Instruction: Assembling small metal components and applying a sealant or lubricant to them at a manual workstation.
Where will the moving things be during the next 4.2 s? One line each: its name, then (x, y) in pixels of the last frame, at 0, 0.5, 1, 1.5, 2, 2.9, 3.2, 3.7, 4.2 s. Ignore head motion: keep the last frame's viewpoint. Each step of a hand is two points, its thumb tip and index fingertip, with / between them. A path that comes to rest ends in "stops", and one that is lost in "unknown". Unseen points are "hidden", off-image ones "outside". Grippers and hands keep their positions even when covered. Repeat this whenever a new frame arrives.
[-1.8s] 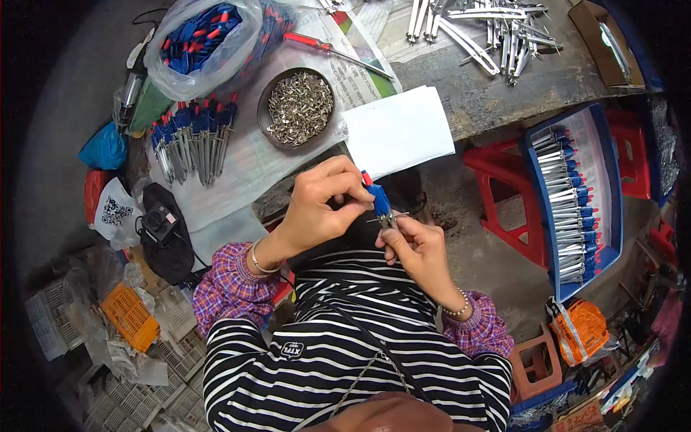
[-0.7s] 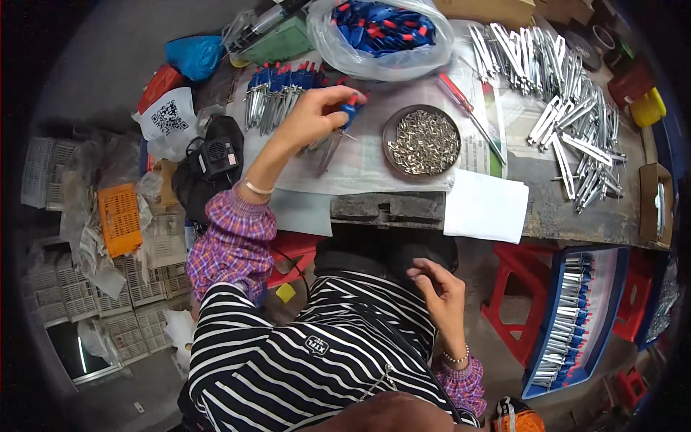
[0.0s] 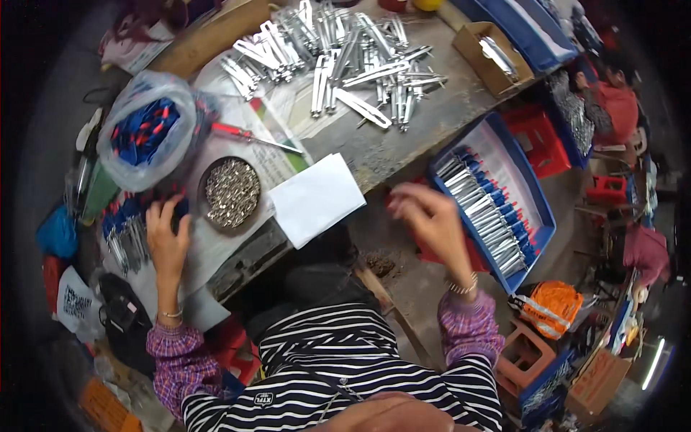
silver compass legs with threaded cross rod: (424, 82) (420, 85) (363, 233) (329, 253) (336, 261) (325, 264) (324, 266) (322, 269) (327, 291)
left hand: (181, 218)/(176, 197) (193, 229)/(192, 210) (264, 233)/(280, 228) (327, 276)/(329, 266) (321, 269)/(321, 256) (326, 268)/(320, 262) (326, 265)/(319, 263) (323, 267)/(321, 261) (319, 271)/(323, 265)
right hand: (405, 207)/(397, 194) (441, 93)/(437, 80) (393, 204)/(379, 193) (345, 259)/(342, 228) (336, 264)/(327, 259) (326, 283)/(318, 275) (326, 284)/(316, 277) (327, 286)/(317, 281) (341, 301)/(323, 305)

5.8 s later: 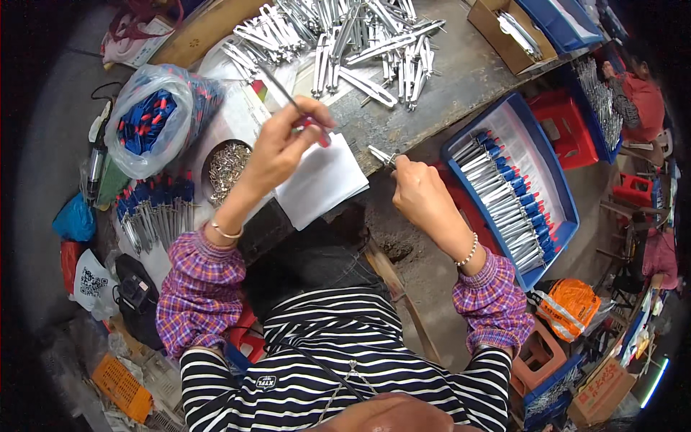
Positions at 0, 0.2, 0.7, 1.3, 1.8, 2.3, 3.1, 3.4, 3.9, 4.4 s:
silver compass legs with threaded cross rod: (390, 162) (388, 162) (391, 163) (362, 224) (319, 249) (317, 249) (314, 293) (312, 273) (314, 271) (318, 264)
red-handled screwdriver: (295, 106) (314, 106) (340, 120) (266, 134) stops
left hand: (319, 130)/(324, 119) (335, 128)/(340, 122) (354, 124)/(360, 113) (274, 140)/(282, 124) (301, 235)/(308, 220) (300, 234)/(301, 228) (299, 275)/(303, 264) (300, 253)/(301, 248) (301, 253)/(301, 248) (315, 268)/(308, 249)
right hand: (398, 176)/(404, 175) (399, 177)/(403, 175) (399, 176)/(402, 175) (358, 232)/(352, 234) (318, 254)/(312, 255) (320, 265)/(311, 253) (325, 301)/(306, 293) (317, 291)/(306, 274) (319, 293)/(310, 273) (329, 287)/(320, 270)

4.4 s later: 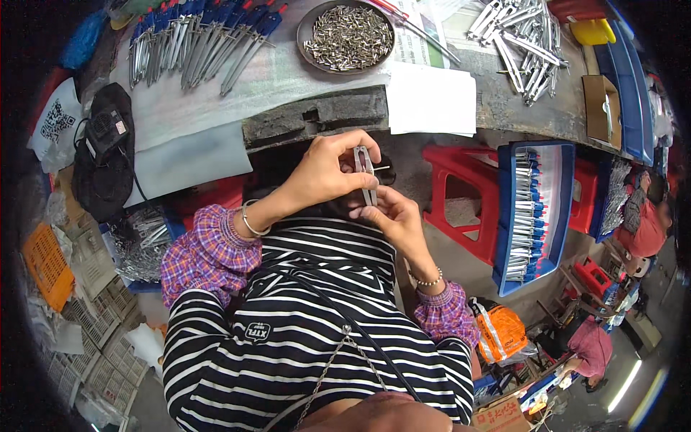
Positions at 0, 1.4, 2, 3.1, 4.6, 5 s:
silver compass legs with threaded cross rod: (368, 180) (371, 178) (361, 200) outside (352, 124) (349, 141)
left hand: (368, 183)/(371, 159) (371, 179)/(365, 175) (371, 174)/(383, 167) outside (311, 81)/(322, 78) (323, 87)/(332, 88)
right hand: (363, 210)/(359, 187) (363, 209)/(356, 190) (362, 226)/(356, 224) (390, 1)/outside (349, 132)/(339, 151) (346, 151)/(340, 169)

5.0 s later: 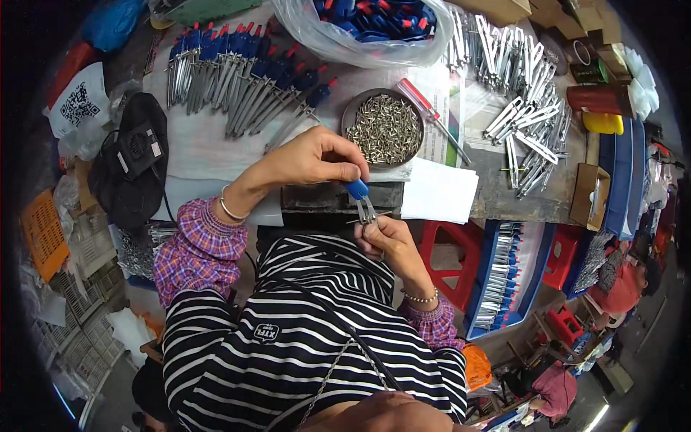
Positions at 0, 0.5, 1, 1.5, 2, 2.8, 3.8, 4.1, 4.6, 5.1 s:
silver compass legs with threaded cross rod: (368, 217) (373, 232) (365, 234) stops
blue plastic compass head with red tip: (355, 187) (359, 202) (353, 210) (353, 213) stops
left hand: (359, 178)/(365, 177) (348, 211)/(371, 200) (341, 218)/(361, 204) (345, 222)/(362, 206) (341, 221)/(360, 206) (342, 222)/(360, 208) stops
right hand: (365, 226)/(357, 237) (367, 231)/(362, 244) (361, 235)/(359, 249) stops

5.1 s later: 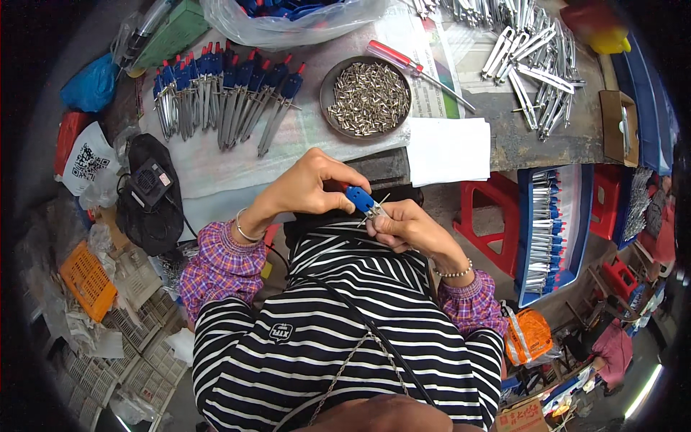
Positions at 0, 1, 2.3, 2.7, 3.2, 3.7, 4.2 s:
silver compass legs with threaded cross rod: (378, 217) (389, 211) stops
blue plastic compass head with red tip: (360, 199) (374, 186) (382, 174) (382, 177) (380, 180) stops
left hand: (350, 207)/(365, 190) (358, 108)/(359, 100) (363, 153)/(370, 149) (369, 177)/(372, 169) (371, 182)/(377, 174) (373, 187)/(378, 156) (372, 188)/(379, 164)
right hand: (372, 218)/(372, 234) (382, 210)/(372, 223) (386, 202)/(374, 210) (383, 203)/(371, 211) (381, 206)/(369, 214) stops

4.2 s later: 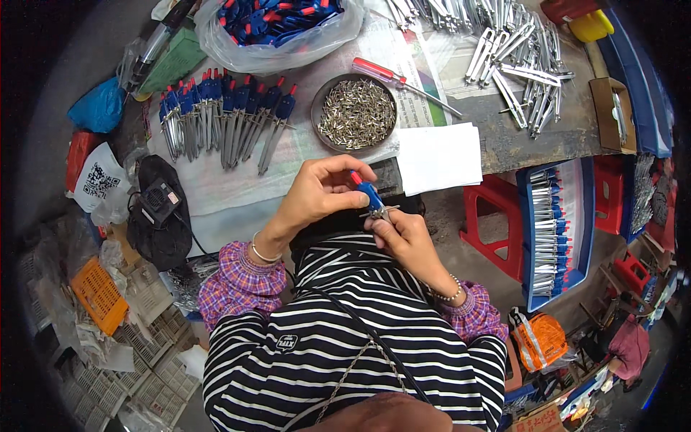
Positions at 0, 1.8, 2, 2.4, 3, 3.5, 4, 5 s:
silver compass legs with threaded cross rod: (383, 217) (387, 216) (387, 215) (388, 213) (387, 215) (387, 215) (383, 218) (294, 169)
blue plastic compass head with red tip: (368, 194) (375, 188) (376, 187) (379, 186) (378, 188) (376, 189) (371, 195) (292, 139)
left hand: (364, 200)/(369, 177) (337, 125)/(338, 120) (345, 142)/(350, 134) (364, 184)/(368, 177) (365, 192)/(368, 185) (366, 193)/(369, 165) (365, 203)/(371, 176) (295, 150)/(302, 117)

